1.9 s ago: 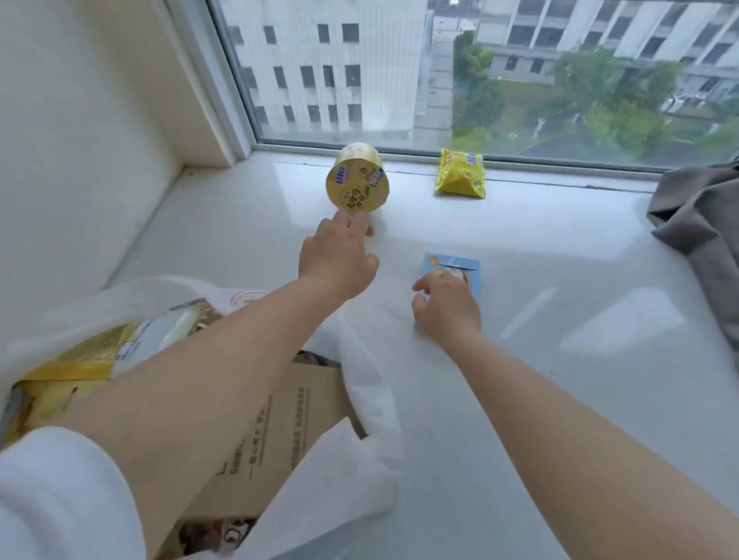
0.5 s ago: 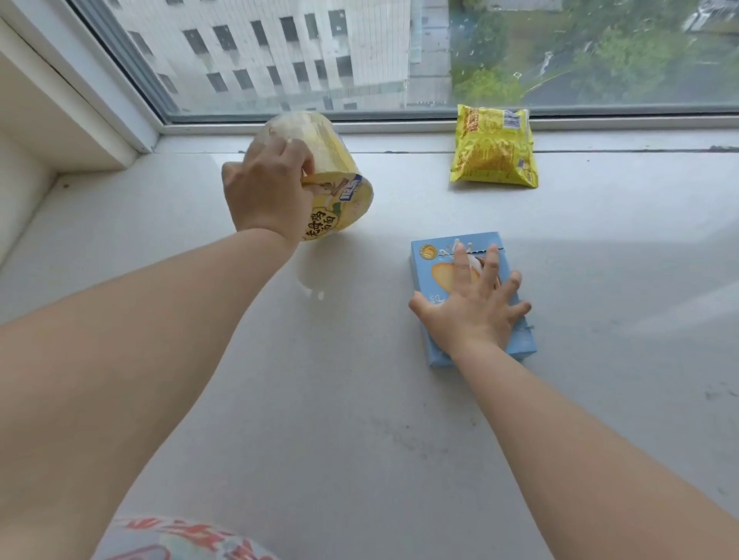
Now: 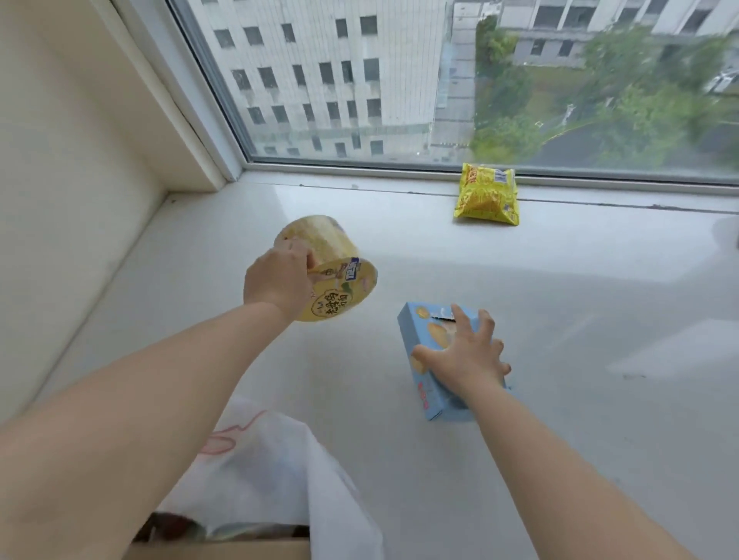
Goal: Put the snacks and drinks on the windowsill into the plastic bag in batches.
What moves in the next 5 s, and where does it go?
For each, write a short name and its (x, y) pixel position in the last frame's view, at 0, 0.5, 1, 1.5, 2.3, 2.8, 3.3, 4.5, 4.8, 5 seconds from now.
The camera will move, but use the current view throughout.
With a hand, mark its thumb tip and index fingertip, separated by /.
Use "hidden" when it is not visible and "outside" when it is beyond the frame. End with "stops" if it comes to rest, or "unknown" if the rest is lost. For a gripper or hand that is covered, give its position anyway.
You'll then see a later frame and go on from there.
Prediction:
yellow instant noodle cup: (327, 268) (158, 351) hidden outside outside hidden outside outside outside outside
light blue biscuit box: (448, 360) outside hidden hidden hidden hidden hidden hidden hidden hidden
white plastic bag of groceries: (266, 491) (266, 491) (266, 491) (266, 491) (266, 491) (266, 491) (266, 491) (266, 457) (264, 462) (258, 467)
left hand: (318, 265)/(309, 264) (110, 358)/(56, 373) unknown
right hand: (417, 348)/(454, 305) (366, 464)/(426, 343) unknown

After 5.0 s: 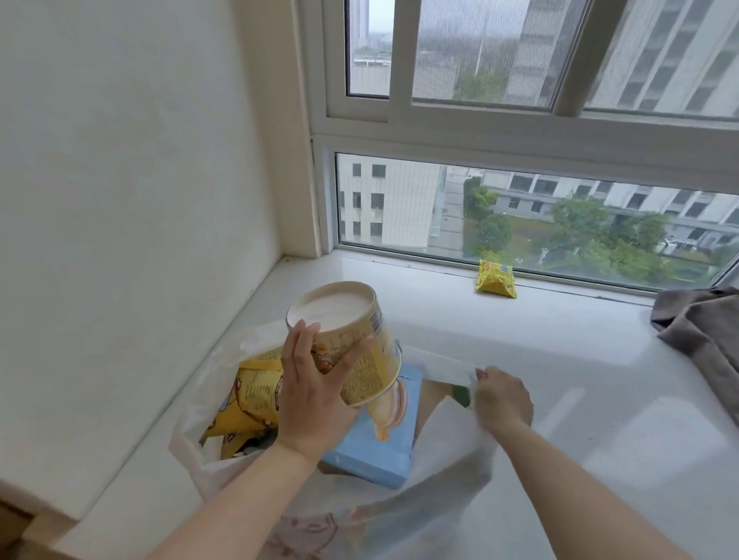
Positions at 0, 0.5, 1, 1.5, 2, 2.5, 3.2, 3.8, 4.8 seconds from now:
yellow instant noodle cup: (345, 342) (384, 342) (383, 337) (384, 332) (391, 342) (405, 359) (412, 361) (457, 361) (471, 335)
white plastic bag of groceries: (335, 445) (347, 439) (348, 437) (354, 438) (356, 434) (351, 439) (353, 434) (368, 423) (354, 429)
left hand: (365, 390)/(365, 334) (405, 397)/(400, 334) (402, 392)/(399, 330) (408, 386)/(401, 325) (402, 403)/(392, 334) (405, 422)/(396, 339) (408, 419)/(409, 337) (463, 410)/(494, 340) (253, 328)/(256, 336)
right hand: (487, 367)/(483, 388) (496, 364)/(490, 365) (510, 402)/(508, 393) (542, 342)/(529, 347) (533, 302)/(504, 342) (521, 294)/(507, 329) (501, 299)/(489, 317) (521, 287)/(516, 287) (490, 277)/(475, 286)

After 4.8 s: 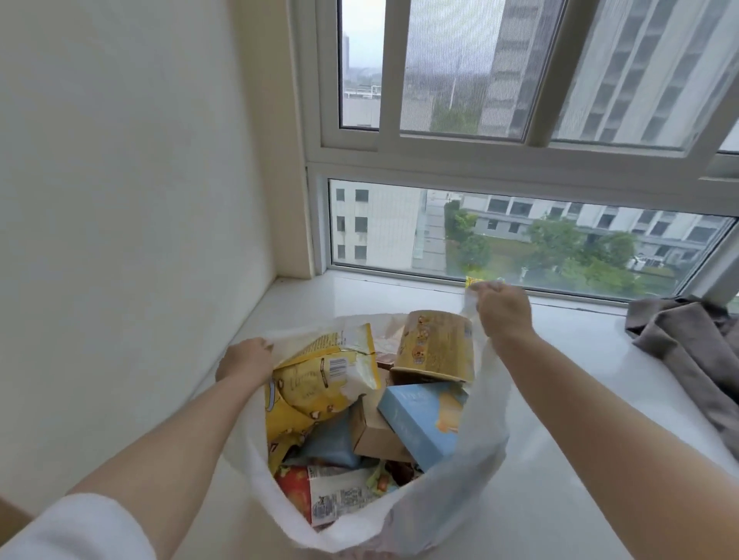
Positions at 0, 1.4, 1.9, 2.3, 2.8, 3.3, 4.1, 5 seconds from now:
small yellow snack packet: (475, 282) (475, 282) (475, 282) (475, 282) (482, 288) (481, 293) (477, 249) (464, 312)
white plastic bag of groceries: (367, 427) (456, 434) (456, 434) (456, 434) (456, 434) (456, 434) (456, 434) (437, 388)
left hand: (264, 340)/(265, 349) (463, 278)/(456, 268) (454, 282)/(450, 286) (454, 290)/(448, 289) (446, 296)/(441, 294) (438, 294)/(433, 291) (427, 286)/(404, 292) (392, 272)/(404, 280)
right hand: (482, 286)/(469, 294) (498, 287)/(496, 277) (490, 290)/(481, 296) (485, 297)/(484, 289) (464, 310)/(469, 295) (464, 300)/(473, 287) (478, 255)/(469, 236) (456, 336)/(475, 285)

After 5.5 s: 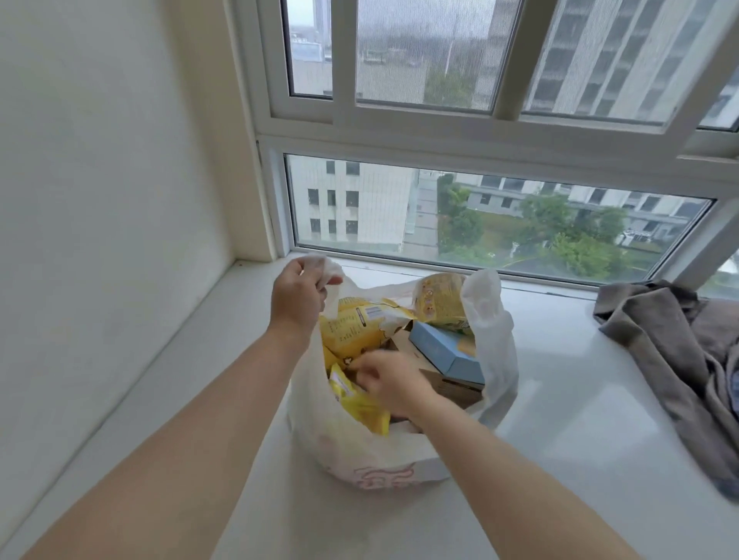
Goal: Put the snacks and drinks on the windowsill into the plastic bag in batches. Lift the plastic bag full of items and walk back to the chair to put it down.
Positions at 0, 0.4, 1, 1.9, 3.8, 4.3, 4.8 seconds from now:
yellow instant noodle cup: (441, 301) (441, 301) (447, 307) (97, 539) outside outside outside
light blue biscuit box: (447, 352) (447, 352) (453, 365) outside outside outside outside
small yellow snack packet: (358, 401) (371, 406) (352, 409) outside outside hidden hidden
white plastic bag of groceries: (398, 381) (394, 387) (389, 384) (190, 517) outside outside outside
left hand: (318, 263)/(328, 268) (355, 257)/(355, 265) (247, 282)/(262, 288) outside unknown
right hand: (365, 365)/(352, 357) (473, 315)/(497, 301) (496, 315)/(508, 326) (33, 336)/(21, 389) outside outside outside

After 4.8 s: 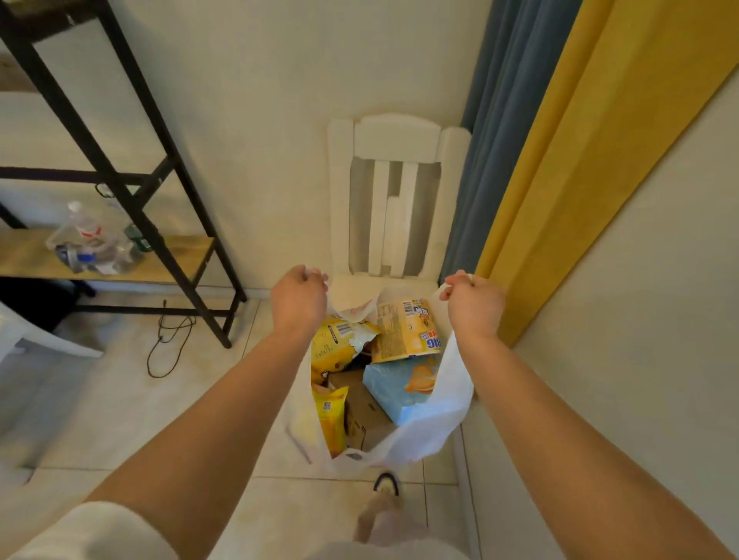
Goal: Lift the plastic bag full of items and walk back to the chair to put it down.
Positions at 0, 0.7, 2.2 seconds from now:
yellow instant noodle cup: (406, 329) (427, 222) (421, 211)
light blue biscuit box: (403, 387) (426, 258) (421, 244)
small yellow snack packet: (330, 417) (378, 274) (370, 270)
white plastic bag of groceries: (379, 383) (408, 256) (397, 243)
left hand: (308, 270)/(323, 282) (359, 183)/(372, 192) (372, 216)/(353, 190)
right hand: (461, 280)/(443, 284) (464, 182)/(453, 193) (444, 211)/(446, 214)

